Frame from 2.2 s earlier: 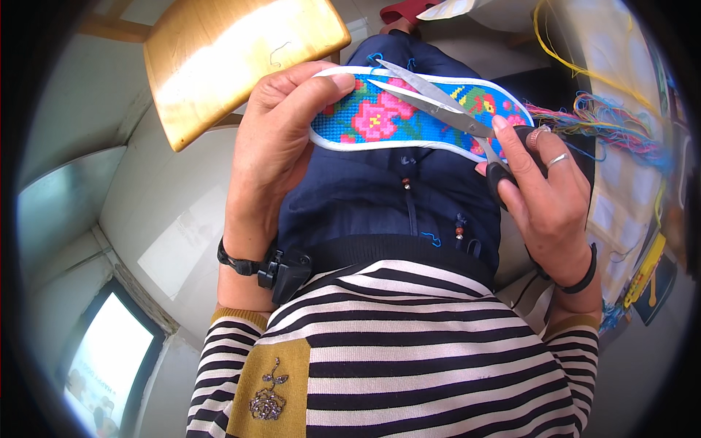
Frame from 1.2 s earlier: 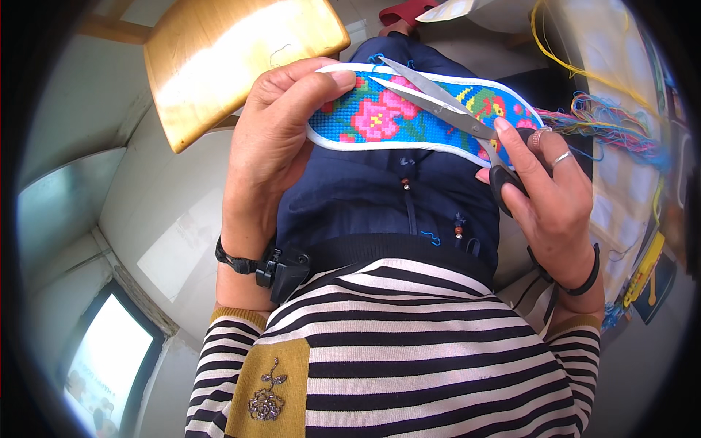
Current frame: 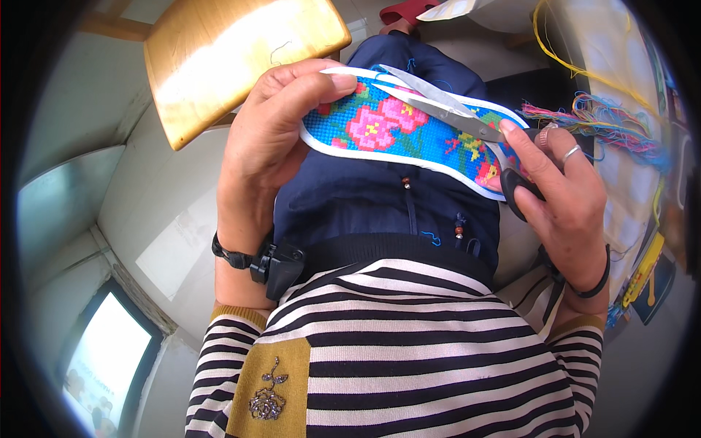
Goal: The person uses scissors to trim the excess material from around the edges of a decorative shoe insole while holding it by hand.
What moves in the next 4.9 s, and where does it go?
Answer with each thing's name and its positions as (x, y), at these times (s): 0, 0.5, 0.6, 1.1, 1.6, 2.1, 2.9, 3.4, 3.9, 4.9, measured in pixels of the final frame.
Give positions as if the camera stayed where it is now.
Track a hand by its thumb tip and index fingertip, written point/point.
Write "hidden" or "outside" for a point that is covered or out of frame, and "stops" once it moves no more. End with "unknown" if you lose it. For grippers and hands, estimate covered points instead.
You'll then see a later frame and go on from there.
blue floral embroidered insole: (419, 131) (419, 133) (419, 133) (419, 136) (422, 118) (420, 114) (424, 95) (431, 87) (436, 90) (424, 113)
black-handled scissors: (482, 129) (481, 132) (482, 132) (485, 133) (464, 131) (468, 135) (445, 140) (477, 127) (463, 138) (474, 129)
left hand: (344, 76)/(362, 82) (343, 77)/(363, 81) (344, 78)/(364, 82) (350, 82)/(366, 84) (341, 73)/(356, 77) (340, 65)/(354, 68) (346, 69)/(362, 74) (336, 65)/(358, 66) (330, 59)/(350, 63) (339, 74)/(355, 80)
right hand: (522, 188)/(510, 128) (524, 187)/(510, 130) (525, 188)/(511, 131) (533, 190)/(515, 130) (500, 168)/(495, 131) (495, 177)/(490, 136) (454, 221)/(451, 155) (497, 188)/(502, 134) (507, 175)/(502, 134) (517, 166)/(504, 121)

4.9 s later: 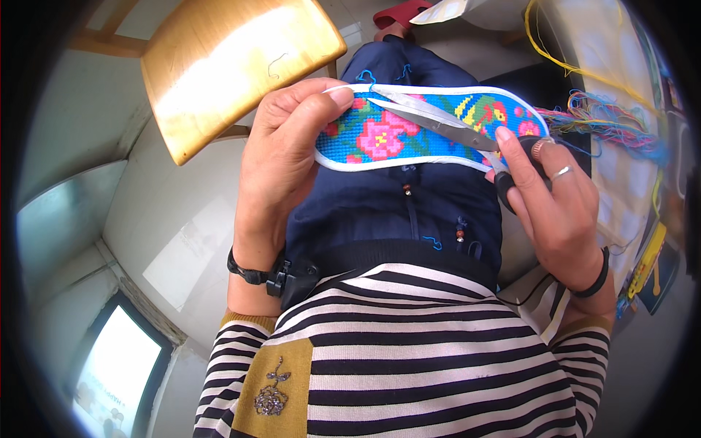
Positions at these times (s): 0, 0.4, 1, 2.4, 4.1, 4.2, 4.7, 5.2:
blue floral embroidered insole: (428, 128) (438, 119) (435, 89) (433, 75) (380, 132) (379, 133) (377, 138) (377, 138)
black-handled scissors: (478, 140) (486, 125) (475, 138) (499, 122) (353, 55) (352, 55) (341, 65) (337, 67)
left hand: (343, 93)/(359, 97) (344, 85)/(359, 93) (344, 86)/(362, 79) (336, 84)/(358, 77) (332, 158)/(335, 147) (327, 154)/(332, 145) (337, 128)/(336, 139) (319, 122)/(322, 129)
right hand: (520, 175)/(507, 132) (506, 185)/(506, 130) (509, 186)/(502, 137) (529, 174)/(524, 120) (349, 86)/(352, 69) (348, 86)/(351, 69) (339, 98)/(346, 77) (336, 98)/(342, 73)

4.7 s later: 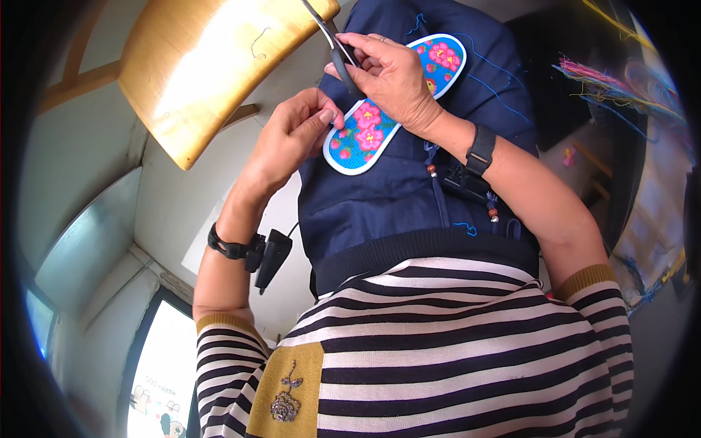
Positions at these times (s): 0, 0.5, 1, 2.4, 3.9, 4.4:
blue floral embroidered insole: (391, 111) (391, 111) (388, 98) (410, 18) (394, 14) (376, 8)
black-handled scissors: (326, 31) (323, 33) (359, 25) (473, 118) (468, 116) (445, 96)
left hand: (336, 109)/(338, 120) (316, 102)/(321, 110) (328, 133)/(333, 121) (347, 110)/(346, 75) (344, 107)/(345, 79) (339, 100)/(355, 84)
right hand: (334, 70)/(337, 42) (330, 70)/(331, 39) (377, 59)/(369, 19) (514, 182)/(507, 123) (513, 180)/(500, 122) (467, 172)/(469, 111)

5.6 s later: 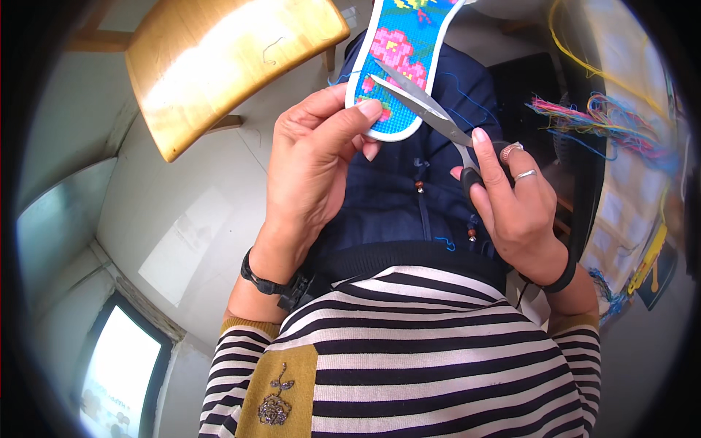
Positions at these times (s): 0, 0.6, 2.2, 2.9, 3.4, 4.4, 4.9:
blue floral embroidered insole: (407, 33) (413, 33) (417, 34) stops
black-handled scissors: (452, 131) (463, 131) (469, 129) (471, 125) (475, 133) (468, 146) (472, 139)
left hand: (374, 106)/(383, 89) (373, 105)/(389, 96) (373, 106)/(386, 95) (370, 108)/(383, 97) (370, 108)/(382, 94) (371, 122)/(382, 102) (374, 121)/(383, 98)
right hand: (484, 180)/(480, 136) (497, 170)/(494, 129) (504, 175)/(501, 131) (496, 182)/(493, 129) (511, 184)/(503, 134) (515, 195)/(499, 142) (516, 186)/(505, 137)

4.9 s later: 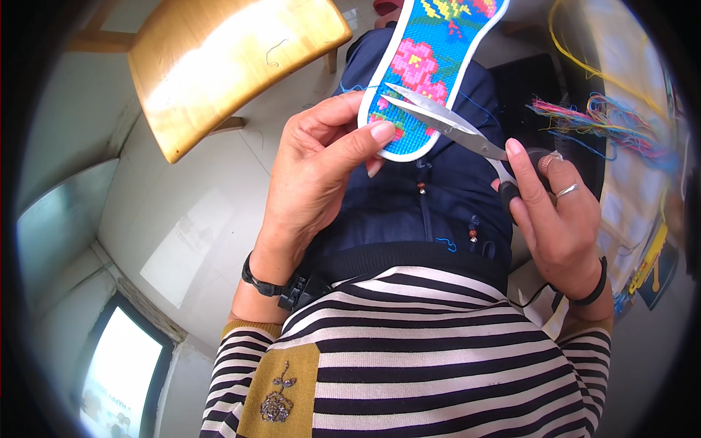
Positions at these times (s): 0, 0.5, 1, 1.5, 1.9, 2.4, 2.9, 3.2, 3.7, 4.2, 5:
blue floral embroidered insole: (434, 44) (434, 46) (435, 48) (438, 51) (444, 54) (444, 59) (448, 66) (452, 63) (441, 58) (434, 48) (429, 38)
left hand: (389, 127)/(397, 104) (388, 129)/(396, 106) (386, 128)/(395, 107) (383, 127)/(395, 109) (388, 129)/(398, 113) (386, 136)/(394, 106) (381, 135)/(393, 115) (382, 138)/(395, 112) (386, 131)/(401, 119) (385, 125)/(399, 103) (378, 120)/(393, 102)
right hand: (525, 192)/(516, 145) (530, 186)/(521, 143) (532, 178)/(520, 140) (531, 192)/(519, 141) (537, 186)/(527, 141) (542, 181)/(527, 141) (542, 181)/(527, 140) (540, 186)/(528, 142) (540, 182)/(526, 137) (533, 179)/(521, 138) (513, 187)/(512, 138)

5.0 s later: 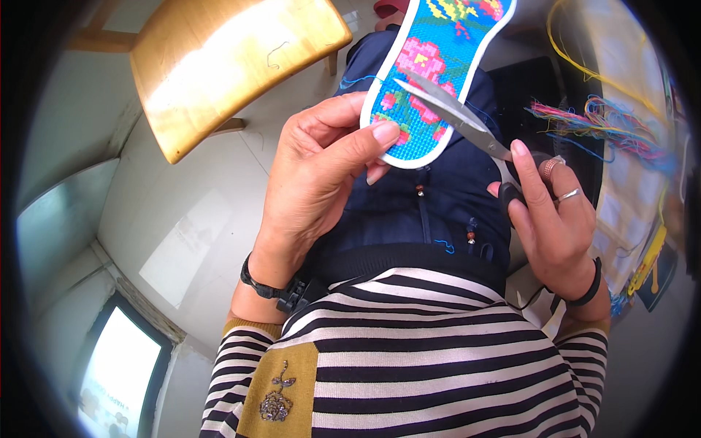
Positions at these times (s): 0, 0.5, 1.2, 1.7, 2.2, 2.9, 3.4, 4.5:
blue floral embroidered insole: (441, 44) (442, 46) (436, 50) (450, 106) (443, 118) (443, 138) (463, 149) (441, 153)
black-handled scissors: (491, 145) (507, 127) (490, 149) (493, 150) (493, 150) (498, 153) (488, 150) (497, 159)
left hand: (390, 126)/(403, 107) (393, 132)/(405, 110) (390, 128)/(398, 106) (370, 111)/(390, 115) (373, 122)/(388, 121) (373, 129)/(388, 135) (389, 142)/(405, 139) (372, 145)/(384, 143)
right hand: (519, 193)/(520, 145) (523, 182)/(529, 134) (532, 194)/(521, 150) (539, 186)/(526, 145) (539, 185)/(525, 142) (547, 184)/(528, 141) (533, 190)/(518, 145) (551, 192)/(530, 148)

